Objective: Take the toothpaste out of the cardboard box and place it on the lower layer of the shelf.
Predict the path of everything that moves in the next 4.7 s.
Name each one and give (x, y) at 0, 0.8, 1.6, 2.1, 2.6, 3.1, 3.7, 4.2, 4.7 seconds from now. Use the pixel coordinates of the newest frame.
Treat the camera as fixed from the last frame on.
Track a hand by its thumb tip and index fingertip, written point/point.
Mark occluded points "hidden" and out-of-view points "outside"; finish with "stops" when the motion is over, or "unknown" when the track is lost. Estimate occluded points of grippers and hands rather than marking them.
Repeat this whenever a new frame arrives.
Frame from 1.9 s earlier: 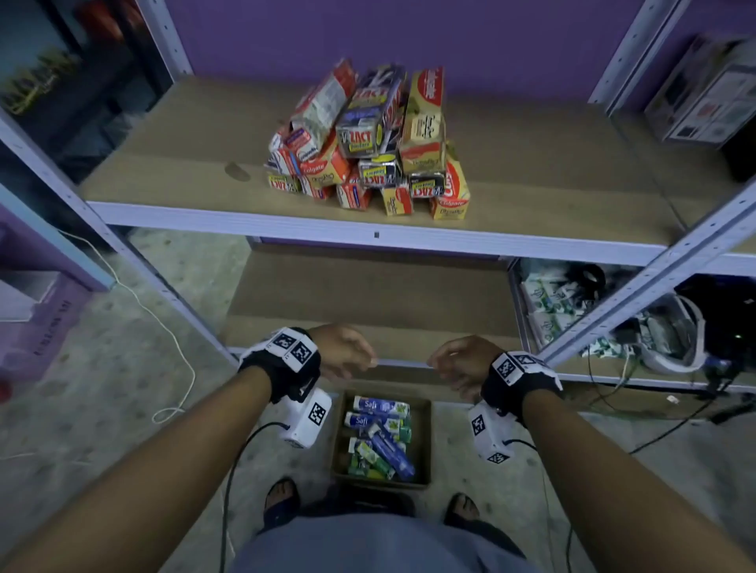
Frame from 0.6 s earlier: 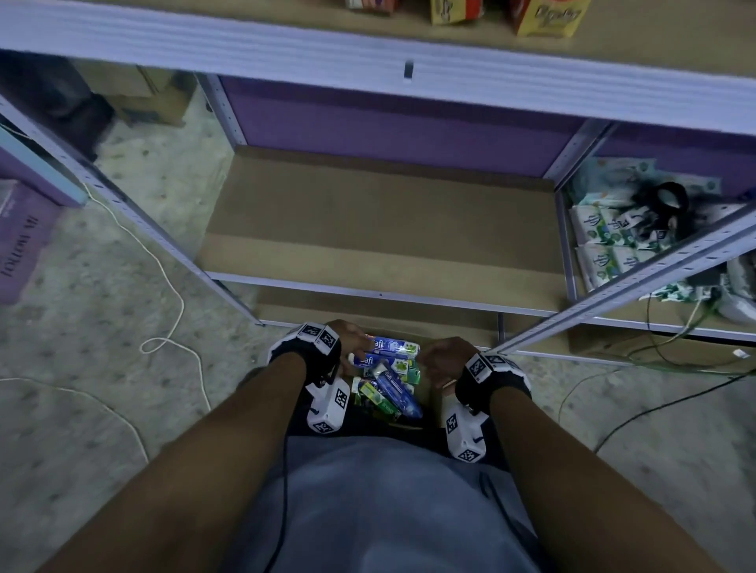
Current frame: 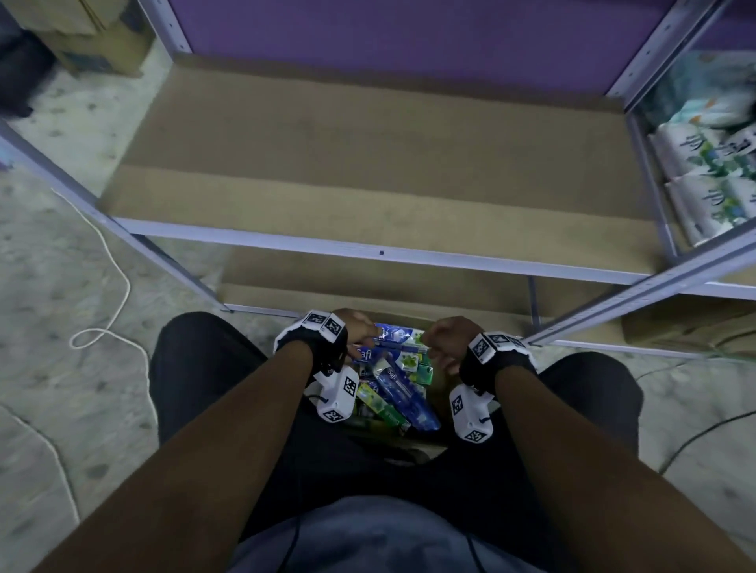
blue Safi toothpaste box: (405, 393) (405, 393) (405, 393) (405, 393) (405, 393) (396, 387) (395, 386) (402, 377) (411, 366)
green and yellow Darlie toothpaste box: (379, 404) (379, 404) (379, 404) (379, 404) (379, 404) (379, 404) (383, 408) (382, 397) (363, 367)
left hand: (384, 329)/(378, 332) (375, 351)/(369, 345) (368, 342)/(363, 338) unknown
right hand: (426, 338)/(426, 346) (421, 363)/(416, 367) (417, 356)/(418, 355) unknown

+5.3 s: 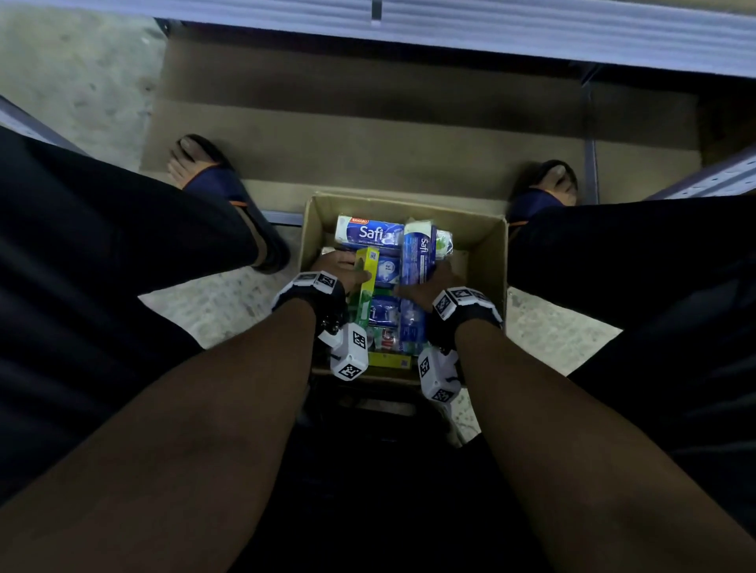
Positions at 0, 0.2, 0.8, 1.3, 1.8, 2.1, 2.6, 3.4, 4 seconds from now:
blue Safi toothpaste box: (415, 284) (416, 283) (422, 273) (434, 249) (477, 197) (551, 18) outside outside outside
green and yellow Darlie toothpaste box: (365, 287) (364, 289) (360, 283) (359, 272) (363, 237) (360, 39) outside outside outside
left hand: (371, 274)/(359, 263) (372, 278)/(356, 270) (374, 271)/(355, 258) (376, 254)/(349, 230) (387, 206)/(347, 168) outside outside outside outside
right hand: (394, 286)/(435, 265) (395, 292)/(435, 265) (409, 296)/(432, 265) (420, 276)/(448, 241) (446, 236)/(497, 173) (496, 87)/outside outside outside outside

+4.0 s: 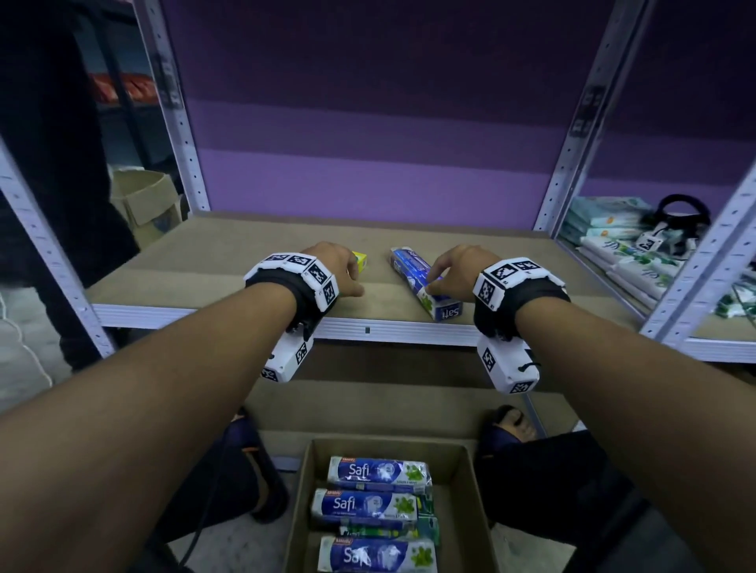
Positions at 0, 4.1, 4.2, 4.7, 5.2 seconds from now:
green and yellow Darlie toothpaste box: hidden (347, 530) (347, 532) (352, 531) (352, 514)
blue Safi toothpaste box: (377, 555) (400, 530) (404, 534) (404, 543) (406, 527)
left hand: (363, 289)/(353, 278) (340, 548)/(341, 547) (338, 551)/(338, 553) (346, 552)/(354, 541) (348, 543)/(355, 525)
right hand: (430, 285)/(429, 280) (400, 550)/(408, 558) (402, 553)/(412, 557) (382, 554)/(403, 544) (390, 539)/(405, 531)

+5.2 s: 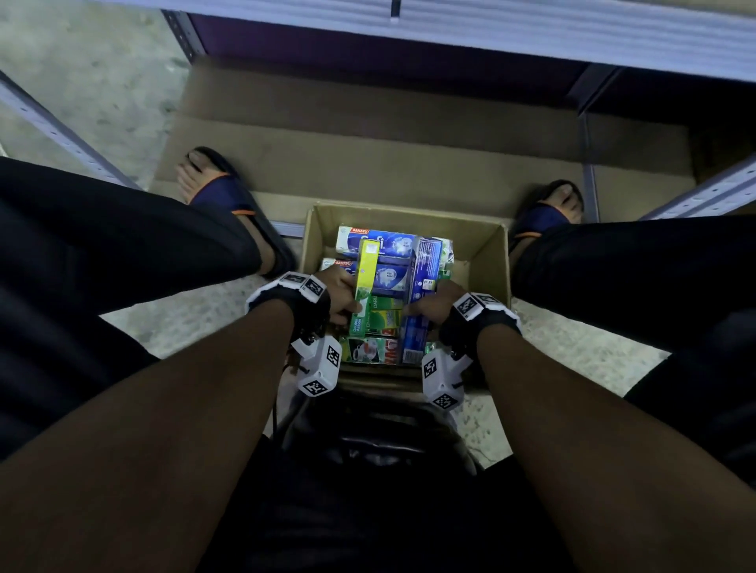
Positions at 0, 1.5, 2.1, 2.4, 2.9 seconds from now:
green and yellow Darlie toothpaste box: (364, 287) outside outside outside outside
blue Safi toothpaste box: (421, 300) outside outside outside outside
left hand: (359, 312)/(366, 299) outside outside outside outside
right hand: (403, 310)/(419, 302) outside outside outside outside

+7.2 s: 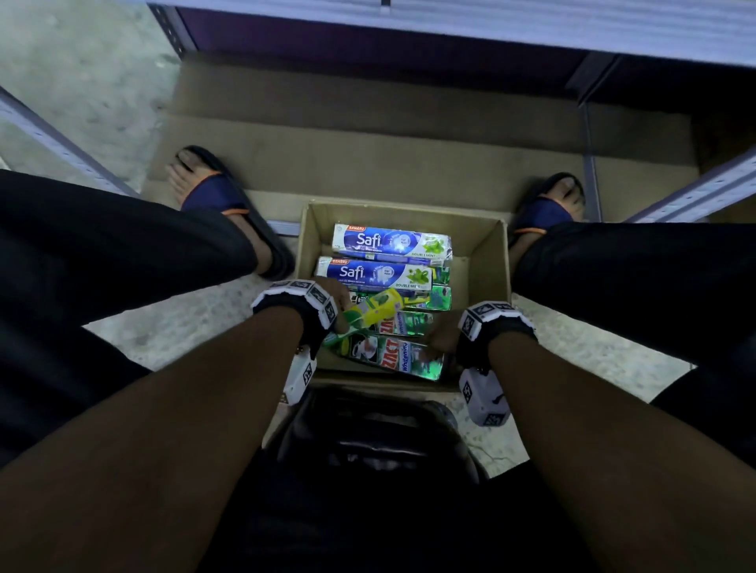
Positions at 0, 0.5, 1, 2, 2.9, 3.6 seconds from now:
green and yellow Darlie toothpaste box: hidden (352, 279) (352, 276) (352, 274) (350, 262) (358, 195)
green Zact toothpaste box: hidden (415, 306) (415, 284) (407, 275) (422, 265) (453, 222)

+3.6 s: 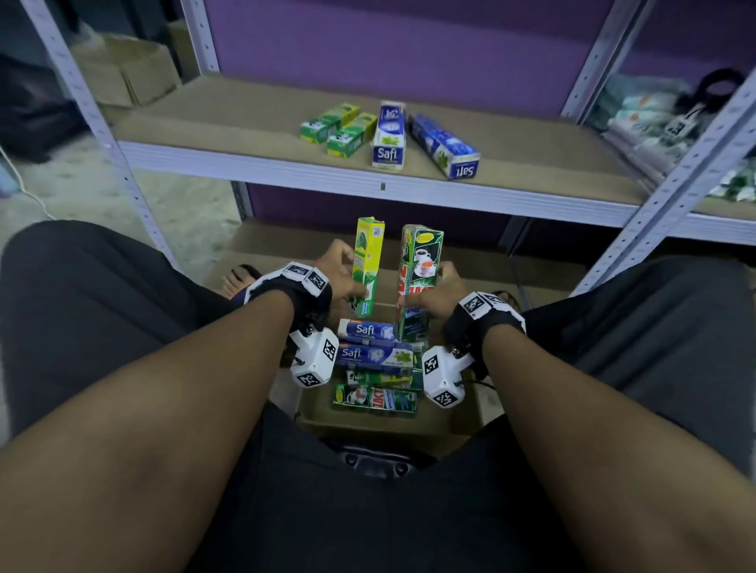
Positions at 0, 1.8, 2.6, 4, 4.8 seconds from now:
green and yellow Darlie toothpaste box: (367, 266) (325, 105) (338, 74) hidden hidden
green Zact toothpaste box: (418, 279) (348, 109) (359, 87) hidden hidden
left hand: (369, 292)/(352, 262) (320, 100)/(321, 104) (361, 124)/(359, 132) (365, 354)/(364, 341) (361, 367)/(366, 348)
right hand: (401, 303)/(428, 276) (373, 105)/(373, 106) (435, 161)/(421, 156) (410, 380)/(414, 381) (402, 415)/(397, 397)

